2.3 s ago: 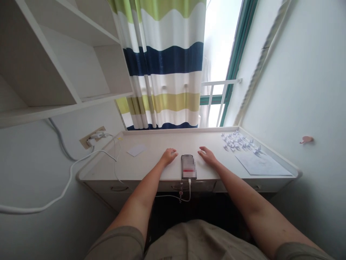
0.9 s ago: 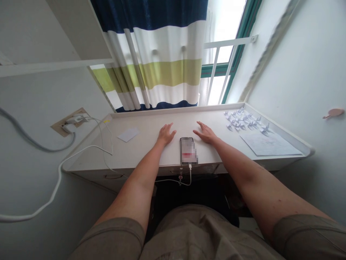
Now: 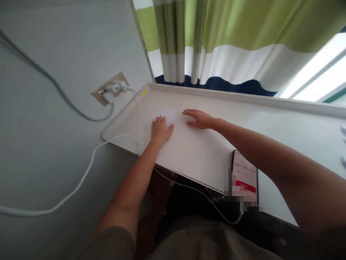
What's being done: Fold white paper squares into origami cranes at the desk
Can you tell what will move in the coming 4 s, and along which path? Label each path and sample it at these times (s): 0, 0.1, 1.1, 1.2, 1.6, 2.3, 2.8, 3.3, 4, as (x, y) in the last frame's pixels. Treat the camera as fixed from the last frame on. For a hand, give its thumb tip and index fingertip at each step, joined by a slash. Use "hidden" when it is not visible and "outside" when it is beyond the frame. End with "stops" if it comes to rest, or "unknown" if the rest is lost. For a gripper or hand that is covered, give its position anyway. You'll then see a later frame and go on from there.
white paper square: (168, 117) (168, 117) (249, 112) (263, 118) (263, 125) (260, 133) (260, 133) (268, 130) (269, 135)
left hand: (172, 126)/(166, 118) (171, 125)/(166, 119) (245, 107)/(239, 114) (258, 113)/(251, 117) (261, 125)/(253, 126) (258, 131)/(256, 126) (261, 132)/(249, 123) (268, 130)/(254, 132) (268, 133)/(254, 136)
right hand: (187, 123)/(181, 114) (178, 123)/(173, 117) (251, 112)/(249, 109) (264, 120)/(259, 122) (272, 126)/(260, 124) (266, 130)/(261, 129) (264, 133)/(260, 129) (276, 127)/(266, 129) (280, 125)/(266, 129)

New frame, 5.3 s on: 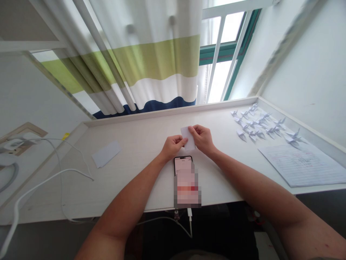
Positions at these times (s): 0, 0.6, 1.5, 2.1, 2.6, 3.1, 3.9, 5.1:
white paper square: (188, 138) (187, 137) (182, 133) (179, 134) (178, 134) (182, 130) (187, 136) (179, 130)
left hand: (190, 139)/(185, 145) (189, 137)/(183, 145) (184, 133)/(180, 138) (178, 128)/(176, 138) (176, 126)/(175, 137) (185, 134)/(182, 140) (189, 139)/(186, 143) (182, 131)/(179, 138)
right hand: (188, 125)/(190, 134) (190, 124)/(191, 135) (184, 131)/(186, 139) (181, 134)/(184, 144) (179, 135)/(188, 149) (184, 131)/(188, 142) (189, 126)/(193, 138) (183, 132)/(189, 144)

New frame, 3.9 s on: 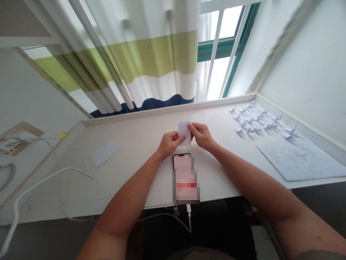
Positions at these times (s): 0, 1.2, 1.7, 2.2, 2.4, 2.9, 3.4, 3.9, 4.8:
white paper square: (185, 134) (177, 128) (182, 133) (178, 129) (177, 130) (181, 131) (180, 132) (181, 135) (183, 135)
left hand: (188, 137)/(184, 141) (180, 129)/(178, 135) (184, 133)/(181, 140) (180, 129)/(178, 137) (182, 130)/(175, 139) (180, 130)/(172, 139) (180, 132)/(178, 130) (175, 131)/(177, 133) (182, 132)/(179, 138)
right hand: (188, 123)/(191, 136) (181, 130)/(188, 141) (186, 126)/(189, 140) (181, 130)/(182, 126) (175, 137)/(176, 134) (182, 130)/(183, 128) (184, 129)/(184, 129) (186, 128)/(186, 132) (183, 129)/(186, 134)

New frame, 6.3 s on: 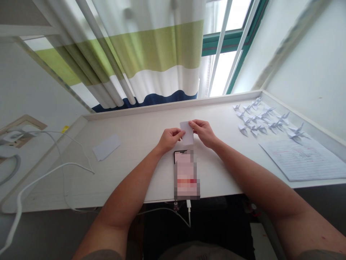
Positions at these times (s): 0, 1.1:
white paper square: (187, 133) (179, 127)
left hand: (187, 131)/(184, 136) (180, 124)/(177, 130)
right hand: (188, 121)/(187, 128) (180, 132)/(186, 137)

